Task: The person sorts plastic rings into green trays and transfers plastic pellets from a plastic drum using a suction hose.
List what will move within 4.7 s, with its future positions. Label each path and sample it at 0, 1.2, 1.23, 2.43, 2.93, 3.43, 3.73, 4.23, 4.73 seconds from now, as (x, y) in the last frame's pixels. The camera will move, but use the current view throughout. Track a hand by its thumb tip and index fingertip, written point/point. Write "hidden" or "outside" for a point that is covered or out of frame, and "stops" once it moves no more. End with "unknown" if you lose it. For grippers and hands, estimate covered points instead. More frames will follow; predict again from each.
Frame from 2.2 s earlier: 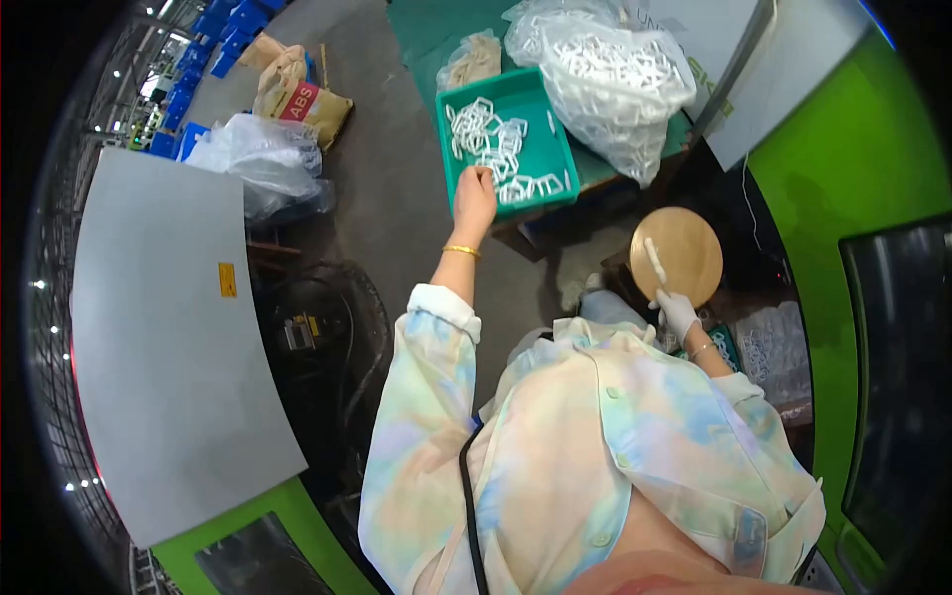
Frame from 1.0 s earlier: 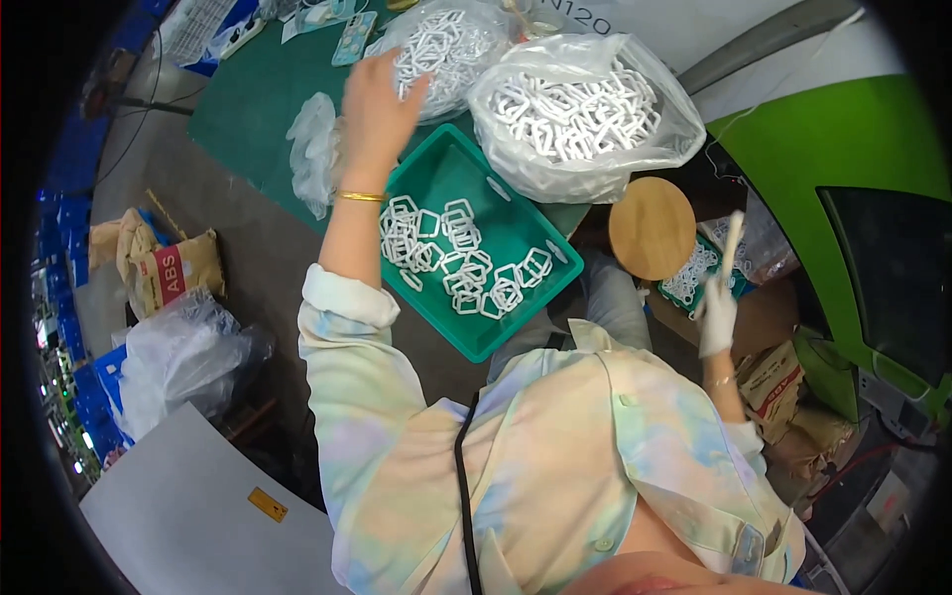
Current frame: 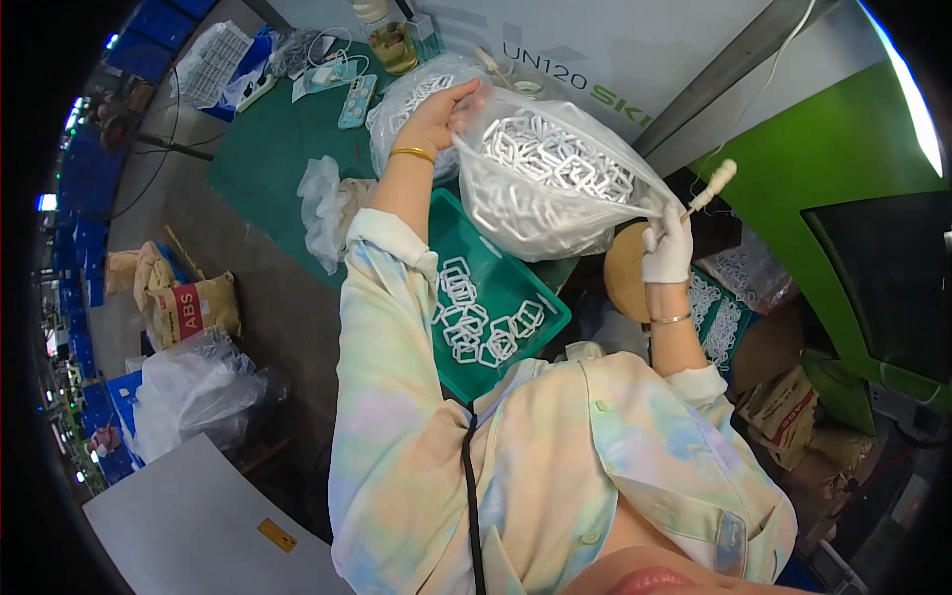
cloth-wrapped swab stick: (711, 187) (710, 136) (708, 143) (639, 126) (566, 67) (537, 75) (537, 80) stops
bunch of white plastic rings: (455, 280) (455, 280) (455, 280) (458, 277) (469, 287) (468, 293) (463, 291) (470, 92) (508, 105)
left hand: (474, 81)/(486, 92) (419, 248)/(414, 248) (422, 256)/(416, 255) (457, 275)/(446, 270) (469, 288)/(457, 279) (467, 295)/(457, 284) (459, 296)/(451, 282) (458, 95)/(471, 75) (503, 96)/(507, 91)
right hand: (672, 199)/(664, 191) (693, 177)/(673, 171) (692, 188)/(673, 183) (660, 195)/(650, 180) (606, 65)/(606, 67) (565, 77)/(568, 80) (561, 79)/(563, 80) (574, 77)/(575, 81) (580, 83)/(580, 88)

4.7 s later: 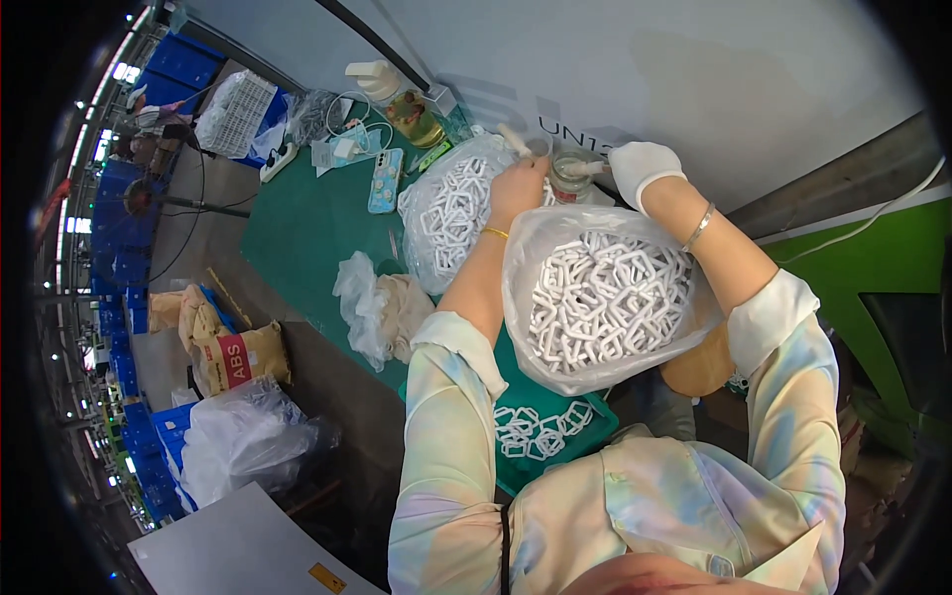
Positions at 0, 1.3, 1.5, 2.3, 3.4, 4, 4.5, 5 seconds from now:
cloth-wrapped swab stick: (580, 168) (577, 171) (577, 172) (594, 369) (625, 338) (633, 369) (660, 355) (600, 369)
bunch of white plastic rings: (544, 190) (437, 247) (444, 307) (547, 355) (603, 395) (586, 413) (587, 408) (586, 402)
left hand: (538, 180)/(542, 173) (438, 246)/(431, 227) (443, 303)/(441, 288) (543, 351)/(549, 334) (601, 399)/(600, 384) (596, 408)/(615, 412) (607, 403)/(625, 404) (600, 399)/(613, 379)
right hand: (624, 170)/(624, 172) (607, 162)/(608, 163) (615, 162)/(614, 164) (641, 418)/(635, 412) (621, 425)/(626, 399) (647, 435)/(645, 417) (639, 422)/(638, 410) (610, 441)/(627, 416)

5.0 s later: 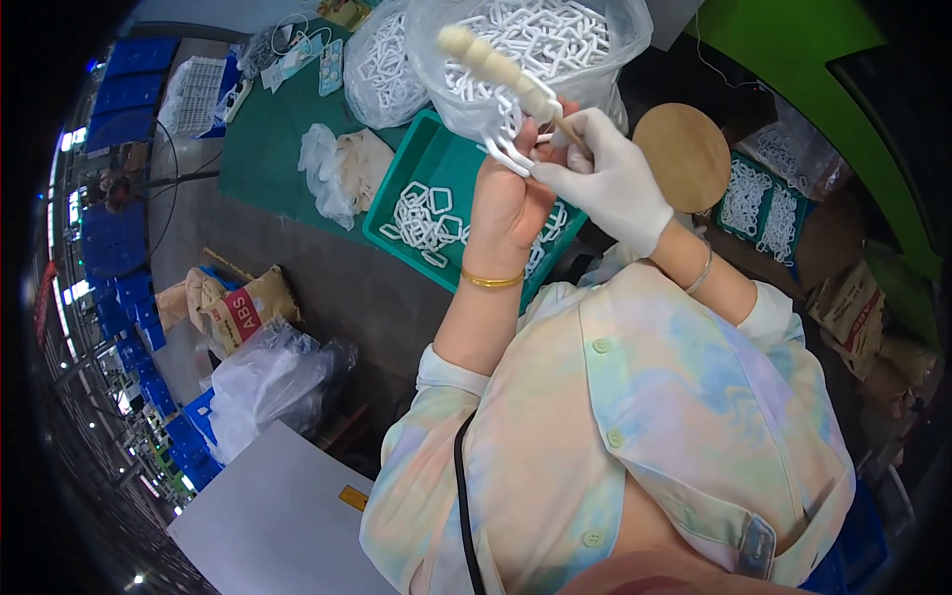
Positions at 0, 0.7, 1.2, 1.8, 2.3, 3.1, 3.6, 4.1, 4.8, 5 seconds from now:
cloth-wrapped swab stick: (506, 74) (544, 107) (617, 50) (678, 33) (651, 36) (637, 77) (624, 83) (571, 131) (561, 89) (556, 62)
bunch of white plastic rings: (518, 134) (502, 126) (446, 70) (492, 46) hidden hidden hidden hidden hidden hidden
bunch of white plastic rings: hidden hidden hidden hidden hidden (485, 240) (488, 229) (491, 206) (538, 155) (557, 147)
left hand: (528, 122)/(539, 104) (507, 117)/(511, 85) (460, 69)/(464, 39) (496, 63)/(500, 43) (532, 92)/(530, 66) (546, 224)/(542, 214) (486, 234)/(489, 222) (484, 208)/(483, 195) (525, 145)/(528, 126) (554, 148)/(560, 132)
right hand: (549, 159)/(565, 135) (617, 152)/(612, 156) (660, 129)/(650, 130) (704, 100)/(692, 106) (684, 103)/(670, 109) (671, 142)/(659, 148) (664, 148)/(653, 152) (627, 176)/(622, 180) (582, 186)/(588, 158) (576, 160)/(582, 133)

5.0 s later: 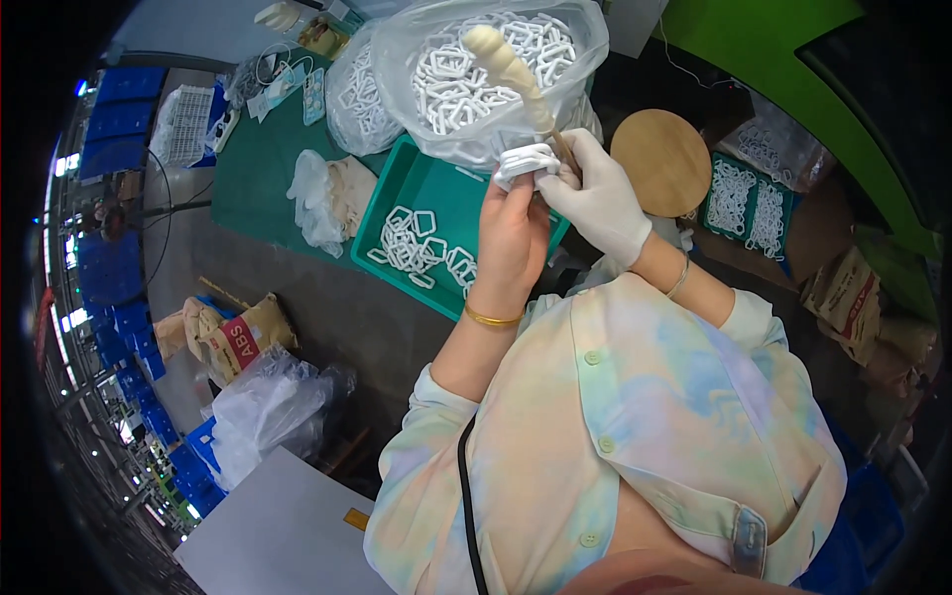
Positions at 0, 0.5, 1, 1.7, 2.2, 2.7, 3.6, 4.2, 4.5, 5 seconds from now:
cloth-wrapped swab stick: (519, 80) (499, 131) (499, 111) (499, 110) (540, 62) (564, 42) (312, 176) (344, 156) (262, 118) (332, 141)
beige rag: (351, 195) (351, 195) (351, 195) (351, 195) (351, 195) (351, 195) (331, 201) (360, 188) (274, 175) (347, 190)
small empty clear plastic bag: (312, 201) (312, 201) (312, 201) (312, 201) (312, 201) (347, 255) (274, 246) (315, 227) (329, 190) (307, 184)
bunch of white plastic rings: (527, 164) (483, 162) (493, 165) (481, 164) (387, 193) (363, 233) (239, 306) (311, 245) (328, 198) (294, 232)
left hand: (523, 165)/(529, 149) (488, 153)/(492, 142) (510, 150)/(531, 134) (489, 146)/(500, 121) (378, 189)/(379, 172) (357, 225)/(365, 221) (227, 297)/(218, 279) (301, 241)/(299, 235) (322, 195)/(318, 192) (293, 224)/(290, 214)
right hand: (545, 175)/(549, 148) (563, 180)/(556, 174) (551, 171)/(561, 160) (567, 160)/(568, 162) (591, 125)/(585, 131) (603, 107)/(596, 115) (352, 190)/(366, 184) (365, 177)/(380, 159) (292, 162)/(299, 152) (347, 165)/(364, 141)

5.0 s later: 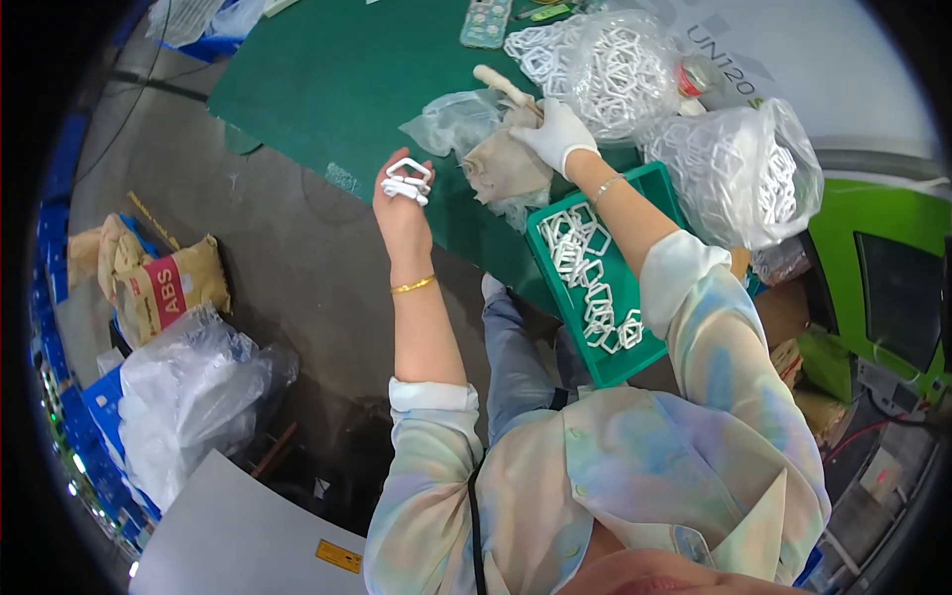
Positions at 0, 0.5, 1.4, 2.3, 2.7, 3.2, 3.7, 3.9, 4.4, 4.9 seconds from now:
cloth-wrapped swab stick: (507, 88) (744, 254) (794, 360) (788, 355) (796, 364) (819, 268) (793, 195) (795, 177) (759, 135) (791, 137)
large clear bag of white rings: (735, 174) (735, 174) (758, 189) (722, 157) (749, 176) (761, 177) stops
bunch of white plastic rings: (406, 180) (670, 192) (823, 188) hidden hidden hidden hidden hidden hidden hidden
left hand: (414, 167)/(406, 149) (679, 184)/(701, 173) (828, 192)/(830, 175) (752, 173)/(755, 157) (763, 176)/(763, 162) (757, 183)/(772, 172) (666, 250)/(674, 231) (669, 248)/(677, 229) (717, 244)/(729, 230) (792, 206)/(790, 188)
right hand: (522, 130)/(545, 114) (731, 308)/(725, 295) (788, 389)/(782, 382) (788, 384)/(780, 380) (792, 390)/(785, 387) (824, 307)/(819, 302) (823, 221)/(820, 217) (826, 209)/(823, 206) (776, 168)/(783, 165) (800, 187)/(796, 183)

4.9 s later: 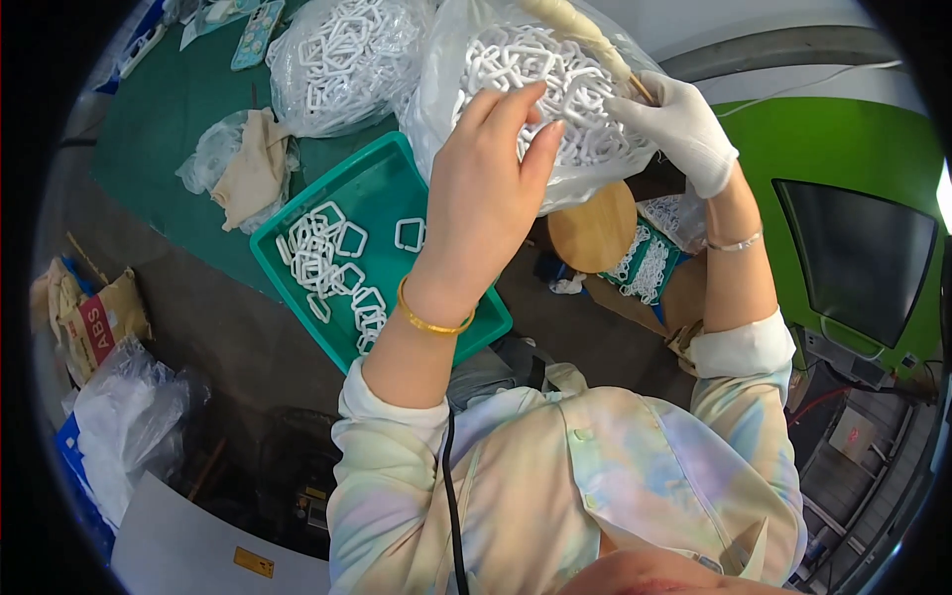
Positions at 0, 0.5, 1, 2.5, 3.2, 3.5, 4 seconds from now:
cloth-wrapped swab stick: (588, 36) (609, 142) (656, 132) (693, 273) (704, 412) (729, 398) (748, 374)
single white plastic ring: hidden (556, 91) (586, 76) hidden hidden hidden hidden
left hand: (552, 131)/(547, 101) (559, 78)/(572, 86) (577, 72)/(579, 78) (621, 255)/(597, 261) (685, 420)/(681, 421) (715, 405)/(710, 401) (737, 380)/(733, 376)
right hand: (615, 105)/(620, 105) (667, 196)/(657, 206) (687, 201)/(673, 214) (685, 321)/(673, 319) (693, 431)/(691, 423) (717, 428)/(712, 425) (723, 446)/(722, 442)

